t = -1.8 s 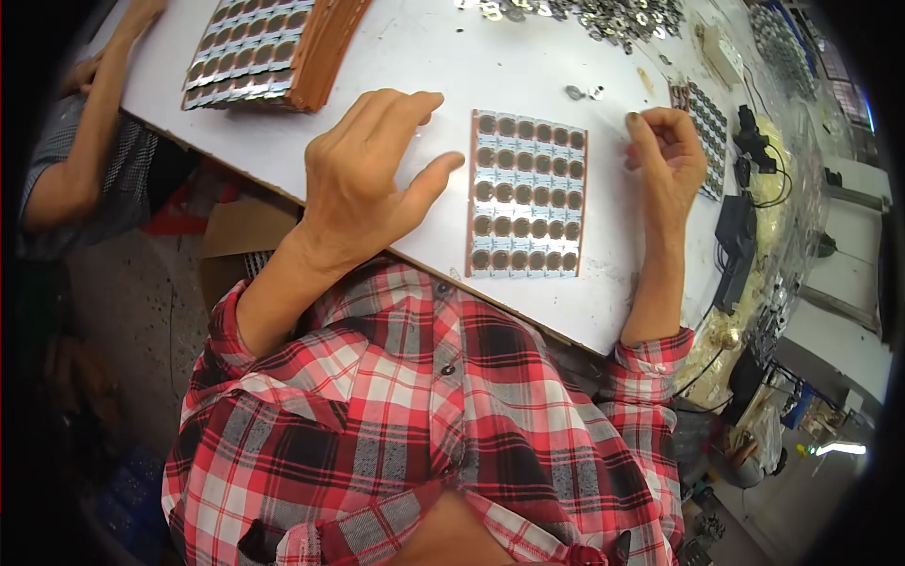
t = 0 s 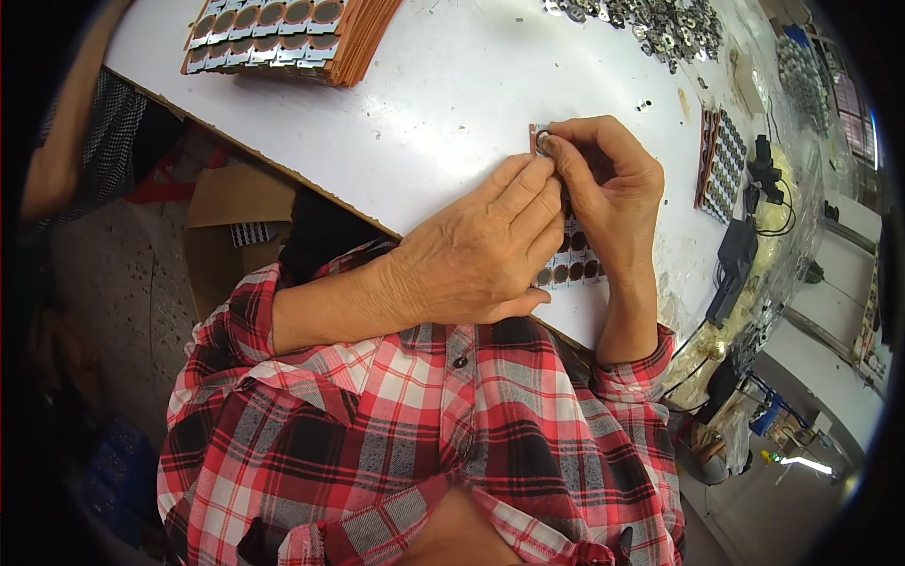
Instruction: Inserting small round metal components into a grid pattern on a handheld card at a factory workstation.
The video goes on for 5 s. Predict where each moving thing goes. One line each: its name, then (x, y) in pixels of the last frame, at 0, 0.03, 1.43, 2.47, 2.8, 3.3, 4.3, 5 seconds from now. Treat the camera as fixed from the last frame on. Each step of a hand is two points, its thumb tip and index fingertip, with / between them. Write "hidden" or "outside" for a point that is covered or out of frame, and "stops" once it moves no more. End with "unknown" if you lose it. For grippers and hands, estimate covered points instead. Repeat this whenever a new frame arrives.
small round metal component: (543, 141) (544, 141) (528, 119) stops
small round metal component: hidden hidden hidden (565, 139) (549, 118) stops
small round metal component: hidden hidden hidden hidden hidden (646, 79) (674, 107) (663, 123)
left hand: (530, 297)/(553, 214) (531, 298)/(554, 215) (534, 287)/(552, 206) (538, 286)/(552, 209) (532, 268)/(541, 188) stops
right hand: (555, 141)/(556, 132) (555, 142)/(556, 132) (575, 135)/(575, 126) (573, 138)/(572, 128) (594, 42)/(594, 23) (651, 81)/(645, 75) (681, 101)/(674, 100) (666, 121)/(664, 117)

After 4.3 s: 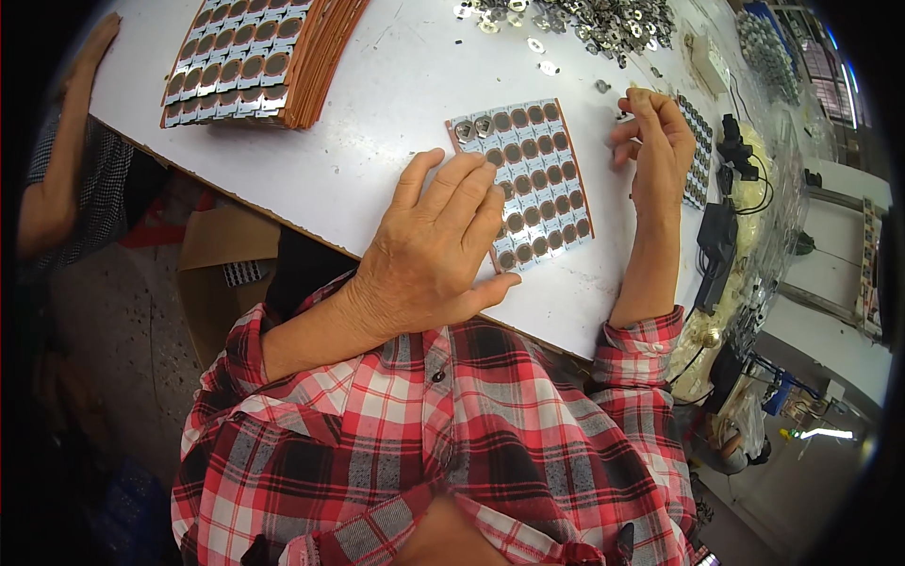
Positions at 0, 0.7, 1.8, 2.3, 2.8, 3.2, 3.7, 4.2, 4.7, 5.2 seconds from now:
small round metal component: (626, 102) (619, 120) (519, 130) stops
small round metal component: hidden hidden hidden hidden (560, 89) (572, 85) (563, 103) (556, 110) (564, 120) (553, 120)
right hand: (632, 95)/(626, 95) (621, 117)/(620, 114) (522, 129)/(521, 119) (547, 108)/(539, 95) (576, 86)/(576, 72) (573, 84)/(573, 76) (566, 107)/(575, 79) (566, 108)/(561, 85) (574, 117)/(559, 108) (562, 122)/(551, 112)

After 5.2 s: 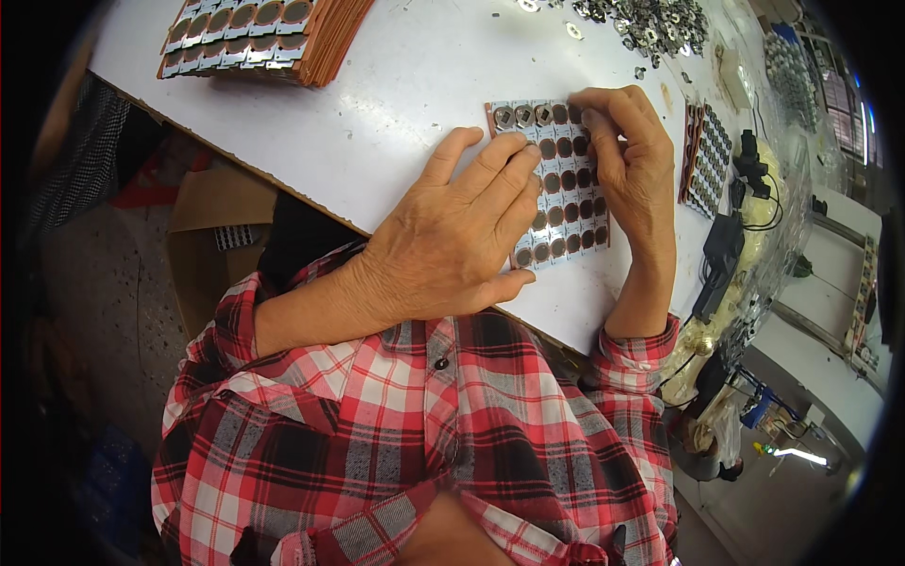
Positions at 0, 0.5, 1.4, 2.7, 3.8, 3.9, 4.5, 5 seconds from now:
small round metal component: (581, 109) (560, 112) (559, 110) hidden (556, 111) stops
small round metal component: hidden hidden hidden hidden (618, 103) (631, 121) (555, 158) (461, 133)
left hand: (514, 270)/(531, 186) (512, 270)/(529, 187) (513, 267)/(529, 184) (514, 269)/(531, 188) (515, 269)/(527, 189) (515, 269)/(526, 189) (539, 176)/(561, 129) (442, 103)/(439, 89)
right hand: (591, 112)/(580, 101) (579, 112)/(574, 104) (568, 112)/(563, 101) (548, 119)/(550, 104) (618, 100)/(608, 99) (620, 116)/(621, 124) (568, 169)/(582, 164) (512, 165)/(512, 151)

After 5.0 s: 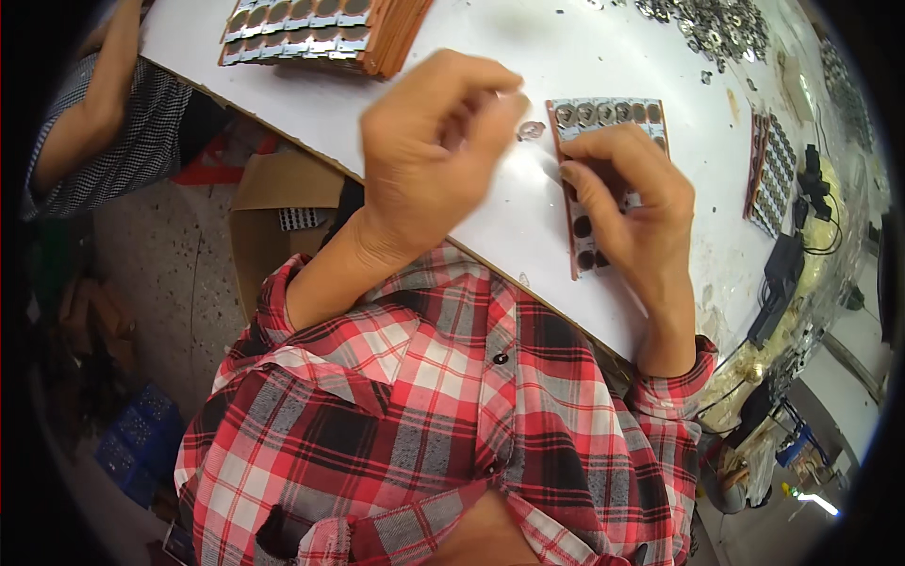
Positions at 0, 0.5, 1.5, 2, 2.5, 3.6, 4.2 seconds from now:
small round metal component: (530, 130) (571, 149) (641, 117) stops
small round metal component: hidden hidden hidden hidden hidden (684, 122) (593, 147)
left hand: (512, 98)/(508, 84) (539, 147)/(562, 132) (581, 280)/(616, 202) (586, 279)/(618, 201) (583, 277)/(616, 201) (581, 278)/(620, 202) (587, 158)/(596, 131)
right hand: (580, 166)/(581, 152) (597, 150)/(585, 145) (650, 117)/(651, 107) (644, 121)/(645, 114) (638, 121)/(638, 115) (694, 127)/(696, 121) (623, 148)/(621, 134)

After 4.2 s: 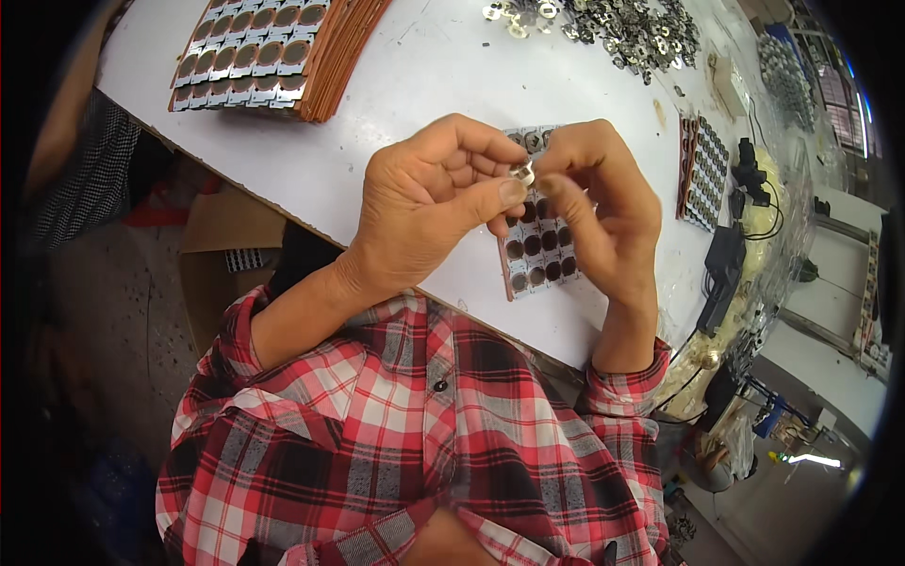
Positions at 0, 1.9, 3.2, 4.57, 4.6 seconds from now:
small round metal component: (522, 173) (584, 135) (568, 124) stops
small round metal component: hidden hidden (630, 133) (517, 166) (517, 167)
left hand: (514, 185)/(522, 158) (533, 290)/(546, 234) (534, 286)/(547, 228) (512, 296)/(518, 237) (510, 295)/(518, 238)
right hand: (549, 171)/(547, 158) (590, 136)/(589, 125) (636, 116)/(627, 119) (541, 159)/(530, 148) (536, 162)/(524, 152)

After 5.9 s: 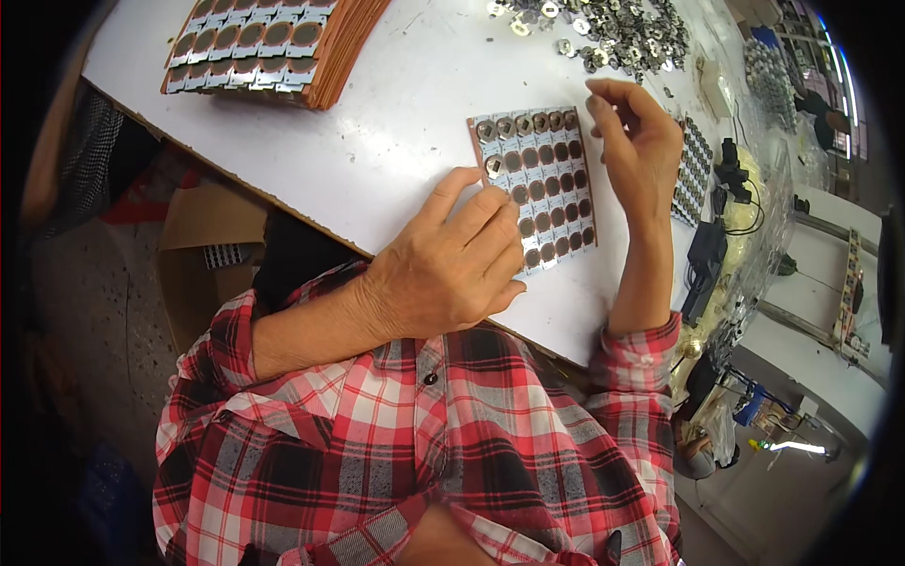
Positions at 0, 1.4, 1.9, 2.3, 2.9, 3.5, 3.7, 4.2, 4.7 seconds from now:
small round metal component: hidden hidden hidden hidden (568, 52) (585, 171) (592, 171) (594, 183) (596, 181)
right hand: (593, 95)/(588, 80) (531, 159)/(533, 144) (524, 161)/(529, 147) (531, 162)/(527, 150) (582, 61)/(576, 43) (645, 143)/(648, 124) (634, 147)/(637, 136) (600, 171)/(599, 173) (603, 163)/(607, 176)

